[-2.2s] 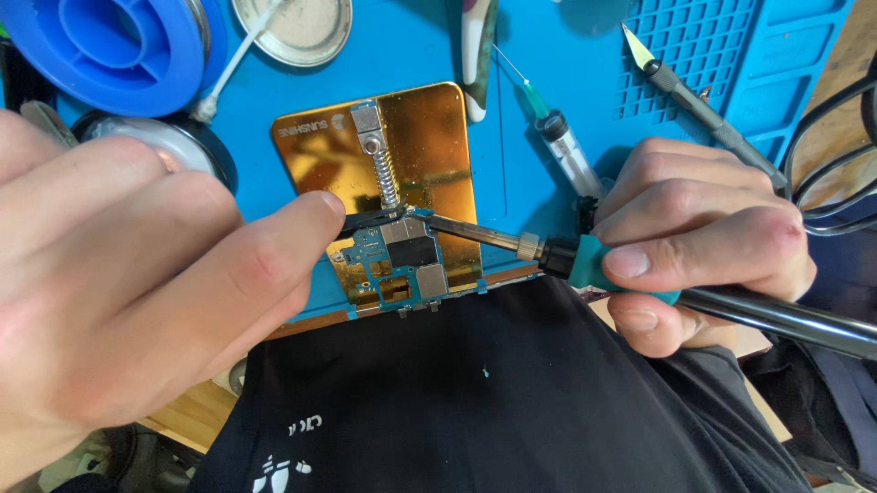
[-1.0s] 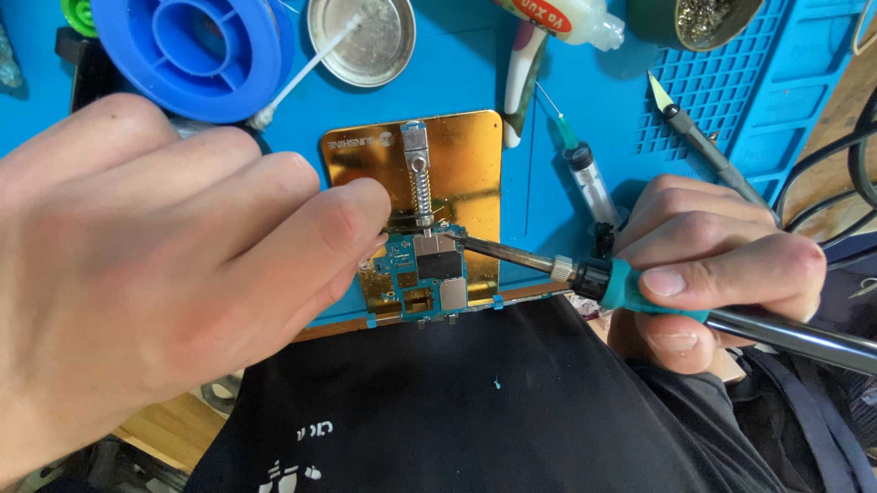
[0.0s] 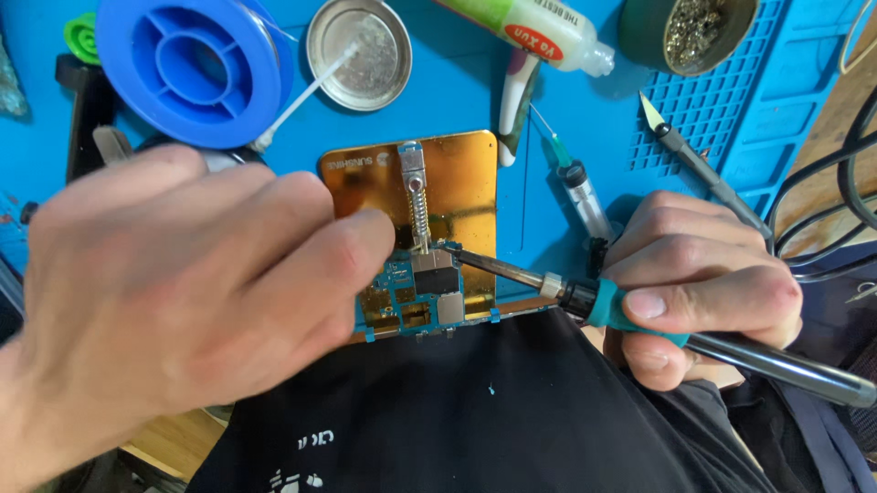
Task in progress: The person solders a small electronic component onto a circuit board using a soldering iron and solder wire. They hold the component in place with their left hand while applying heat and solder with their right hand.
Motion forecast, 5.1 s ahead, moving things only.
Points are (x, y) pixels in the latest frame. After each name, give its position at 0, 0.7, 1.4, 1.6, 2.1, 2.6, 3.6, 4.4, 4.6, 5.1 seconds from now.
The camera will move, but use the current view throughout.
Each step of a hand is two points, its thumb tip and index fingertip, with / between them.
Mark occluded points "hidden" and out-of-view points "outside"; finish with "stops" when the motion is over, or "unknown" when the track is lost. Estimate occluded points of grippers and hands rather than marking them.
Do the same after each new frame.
black tweezers: hidden (376, 297) (335, 241) (327, 245) (320, 247) (323, 244) stops
left hand: (335, 227)/(344, 239) (355, 280)/(360, 250) (366, 205)/(387, 234) (359, 197)/(377, 225) (356, 194)/(370, 221) (369, 207)/(379, 220) (374, 197)/(371, 225) (363, 178)/(350, 237) (368, 173)/(324, 249) (358, 171)/(317, 253)
right hand: (648, 346)/(643, 300) (642, 350)/(644, 306) (638, 344)/(642, 306) (639, 345)/(640, 306) (633, 344)/(644, 307) (637, 344)/(647, 308) (655, 347)/(666, 306) (653, 347)/(665, 305) (652, 344)/(663, 303) (649, 346)/(655, 306)

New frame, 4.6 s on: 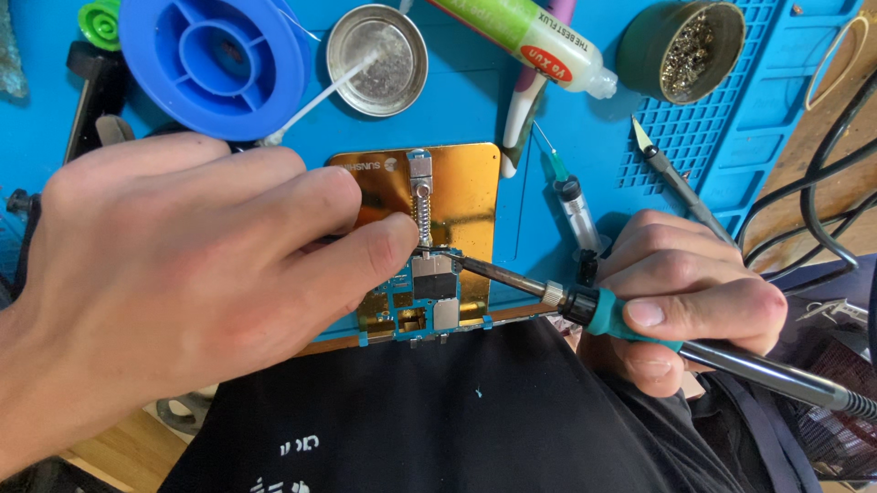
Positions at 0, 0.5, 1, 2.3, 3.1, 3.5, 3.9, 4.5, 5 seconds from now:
soldering iron with teal grip: (607, 314) (601, 314) (599, 312) (584, 295) (552, 293) (562, 287) (594, 302) (612, 305) (610, 300)
black tweezers: (323, 242) (328, 242) (328, 243) (365, 267) (346, 219) (341, 232) (305, 317) (299, 353) (297, 358)
left hand: (377, 178)/(329, 250) (367, 175)/(322, 254) (383, 186)/(288, 271) (400, 271)/(370, 257) (349, 231)/(328, 204) (385, 235)/(384, 221) (387, 280)/(393, 275) (406, 288)/(400, 287) (403, 293)/(401, 282)
right hand: (646, 350)/(654, 312) (642, 352)/(647, 314) (639, 345)/(649, 311) (590, 307)/(594, 287) (554, 300)/(554, 288) (567, 301)/(568, 284) (618, 334)/(622, 301) (648, 346)/(649, 303) (647, 340)/(643, 298)

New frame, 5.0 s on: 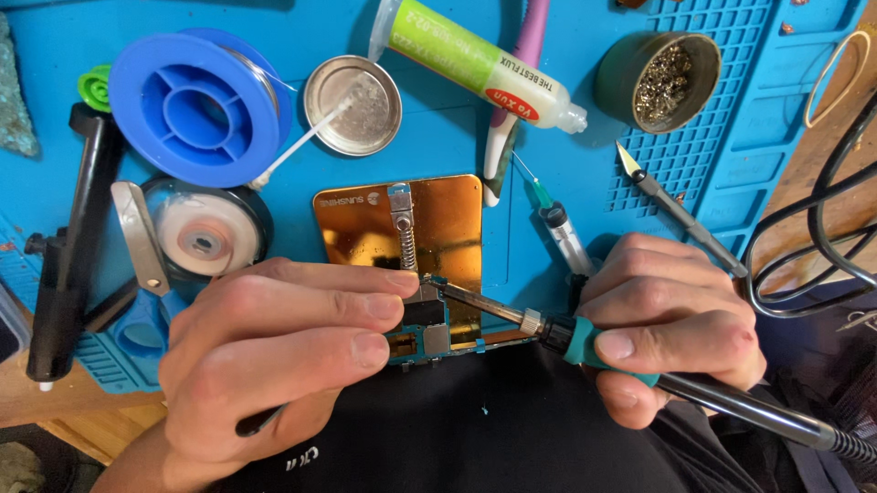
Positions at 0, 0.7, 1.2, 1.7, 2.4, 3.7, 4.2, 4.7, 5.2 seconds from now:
black tweezers: (263, 418) (268, 422) (271, 424) (271, 422) (271, 428) (274, 433) (277, 437) stops
left hand: (369, 347)/(365, 339) (341, 385)/(364, 344) (352, 381)/(367, 343) (337, 420)/(368, 342) (365, 362)/(367, 342) (374, 351)/(369, 344) (377, 352)/(372, 343) (363, 352)/(371, 345) (356, 360)/(372, 347)
right hand: (618, 385)/(614, 342) (617, 381)/(614, 339) (616, 379)/(612, 339) (614, 377)/(613, 338) (614, 378)/(612, 340) (613, 379)/(613, 340) (640, 391)/(645, 342) (628, 383)/(631, 340) (636, 389)/(644, 343)

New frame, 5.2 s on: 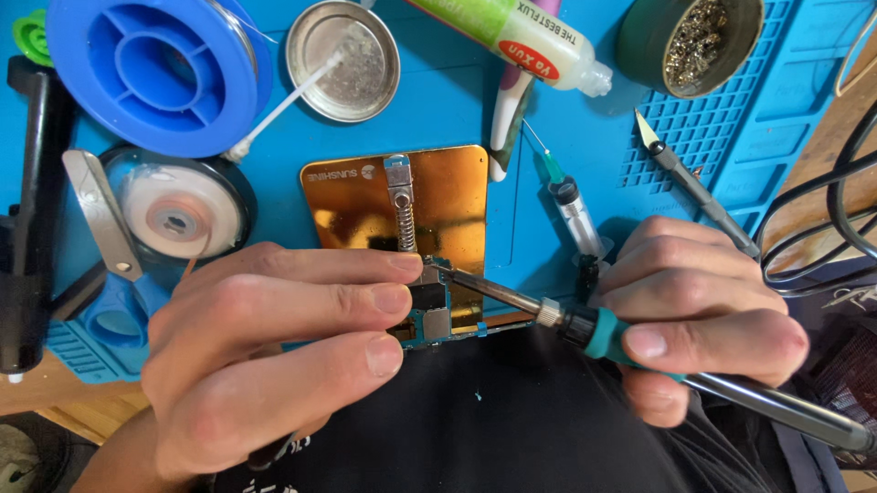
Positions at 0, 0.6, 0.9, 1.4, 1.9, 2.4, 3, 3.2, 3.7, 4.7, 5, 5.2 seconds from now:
soldering iron with teal grip: (606, 334) (601, 336) (593, 331) (592, 333) (593, 332) (593, 332) (591, 332) (591, 332) (592, 333) (591, 333) (626, 340) (610, 332)
left hand: (357, 360)/(374, 345) (380, 344)/(374, 342) (374, 345)/(371, 341) (373, 346)/(372, 342) (373, 346)/(372, 341) (387, 340)/(381, 345) (383, 340)/(379, 343) (384, 341)/(380, 343) (386, 341)/(381, 346) (388, 335)/(379, 343) (393, 336)/(382, 345) (396, 339)/(385, 343)
right hand: (655, 387)/(664, 337) (641, 383)/(650, 339) (632, 380)/(640, 338) (628, 382)/(637, 340) (634, 383)/(637, 338) (632, 386)/(640, 337) (624, 387)/(633, 340) (623, 386)/(636, 338) (624, 383)/(633, 338) (626, 380)/(634, 333) (665, 393)/(678, 337) (659, 374)/(665, 328)

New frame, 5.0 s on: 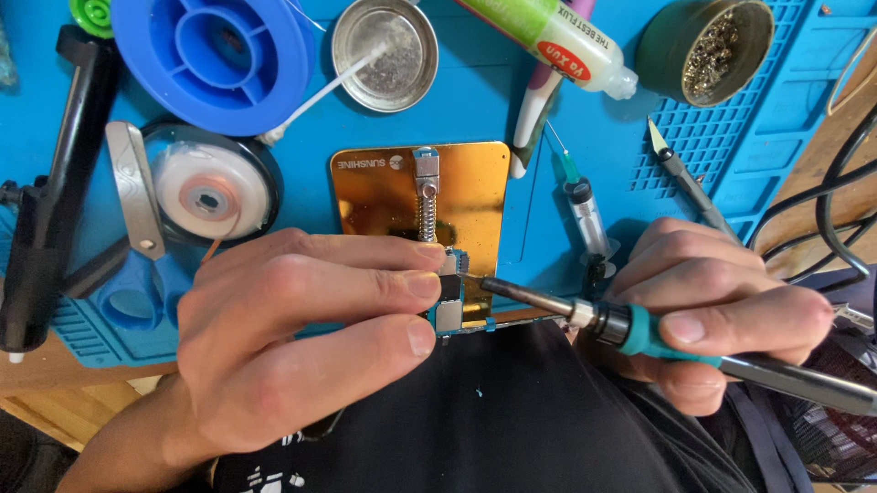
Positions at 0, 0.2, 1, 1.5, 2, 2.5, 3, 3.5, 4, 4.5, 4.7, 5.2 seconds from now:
soldering iron with teal grip: (641, 331) (626, 323) (615, 317) (612, 316) (611, 318) (612, 324) (614, 324) (616, 324) (613, 324) (612, 326) (611, 325) (621, 329)
right hand: (680, 381)/(691, 329) (674, 362)/(678, 320) (657, 362)/(664, 316) (648, 365)/(661, 315) (649, 365)/(660, 319) (650, 378)/(664, 325) (650, 374)/(666, 327) (649, 375)/(667, 329) (648, 379)/(666, 330) (645, 380)/(665, 331) (639, 378)/(663, 331) (656, 382)/(676, 334)

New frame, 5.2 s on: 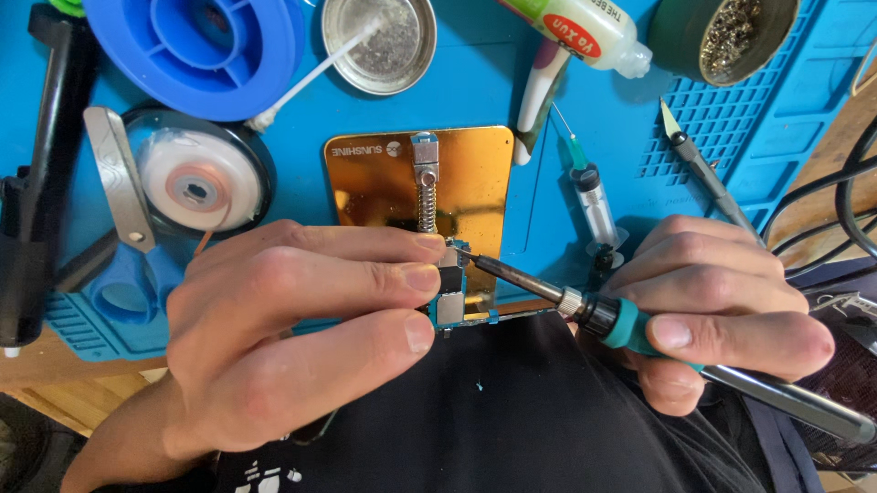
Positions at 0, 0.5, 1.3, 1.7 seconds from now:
black tweezers: (312, 429) (315, 429) (273, 434) (292, 421)
left hand: (423, 307)/(416, 316) (429, 309)/(417, 318) (402, 332)/(394, 331) (413, 323)/(398, 322)
right hand: (666, 381)/(687, 330) (656, 378)/(676, 327) (686, 383)/(703, 327) (685, 378)/(700, 328)

